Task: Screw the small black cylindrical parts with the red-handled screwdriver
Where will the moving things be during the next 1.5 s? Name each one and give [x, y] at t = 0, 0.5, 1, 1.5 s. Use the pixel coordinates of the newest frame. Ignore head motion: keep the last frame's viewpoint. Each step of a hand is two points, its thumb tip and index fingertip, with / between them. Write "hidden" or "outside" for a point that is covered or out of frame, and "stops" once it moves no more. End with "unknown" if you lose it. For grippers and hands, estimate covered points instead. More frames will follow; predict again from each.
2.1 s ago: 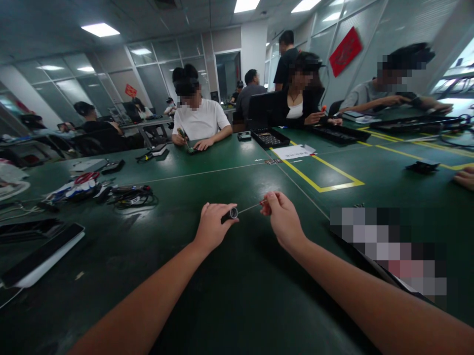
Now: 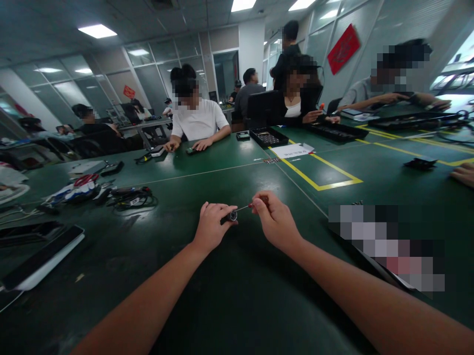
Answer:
small black cylindrical part with silver rim: [230, 216] [228, 214] [225, 212] [214, 201]
left hand: [234, 221]/[237, 208] [233, 218]/[235, 206] [231, 216]/[231, 204] [220, 202]/[219, 191]
right hand: [255, 199]/[253, 203] [256, 199]/[253, 204] [259, 198]/[256, 202] [265, 195]/[261, 199]

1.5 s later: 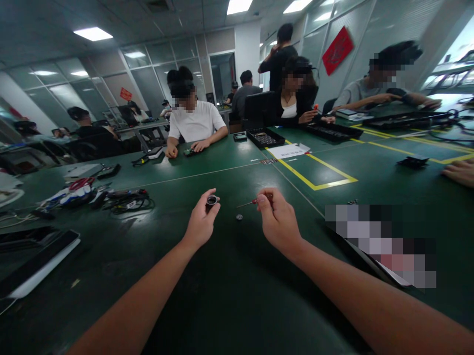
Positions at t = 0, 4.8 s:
small black cylindrical part with silver rim: [211, 202] [88, 246]
left hand: [217, 204]/[216, 193] [103, 236]/[110, 221]

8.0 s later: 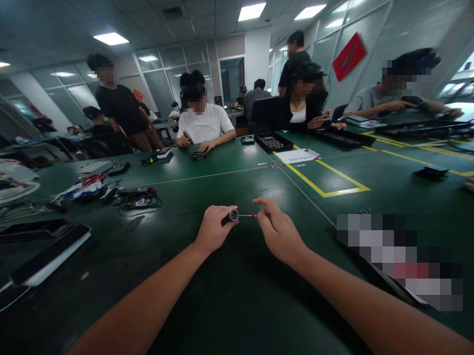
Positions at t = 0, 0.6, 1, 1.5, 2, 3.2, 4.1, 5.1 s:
red-handled screwdriver: [254, 215] [257, 212] [257, 213] [257, 210] [263, 210] [259, 211] [265, 210] [263, 207]
right hand: [260, 212]/[252, 202] [261, 206]/[259, 205] [263, 207]/[260, 203] [262, 205]/[260, 204] [270, 197]/[266, 205] [268, 201]/[260, 204] [271, 200]/[268, 205] [269, 200]/[265, 203]

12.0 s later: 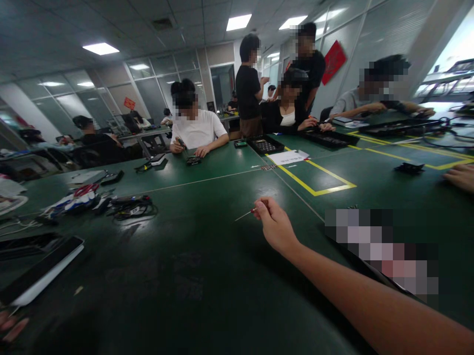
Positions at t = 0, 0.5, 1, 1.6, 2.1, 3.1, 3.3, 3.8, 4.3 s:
small black cylindrical part with silver rim: hidden hidden [78, 265] [215, 207] [228, 216] stops
red-handled screwdriver: [253, 210] [252, 210] [252, 210] [253, 193] [251, 208] [251, 209] [250, 214] stops
right hand: [258, 202]/[254, 207] [258, 202]/[254, 208] [256, 203]/[253, 208] [255, 194]/[250, 190] [255, 202]/[251, 204] [255, 207]/[251, 207] [257, 204]/[250, 214] [257, 206]/[249, 212] [257, 208]/[253, 207]

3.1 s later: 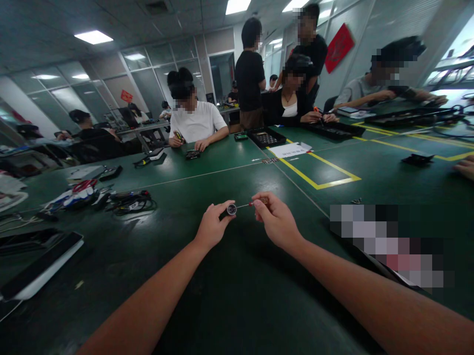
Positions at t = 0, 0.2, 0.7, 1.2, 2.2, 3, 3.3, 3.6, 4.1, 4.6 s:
red-handled screwdriver: [251, 203] [250, 208] [252, 209] [252, 209] [257, 202] [257, 205] [257, 202] [262, 202] [255, 203] [254, 204]
right hand: [255, 201]/[251, 202] [257, 199]/[250, 208] [257, 200]/[250, 206] [258, 202]/[253, 201] [264, 193]/[260, 198] [266, 194]/[258, 200] [264, 190]/[260, 198] [268, 189]/[265, 197] [259, 194]/[256, 197] [260, 197]/[259, 198]

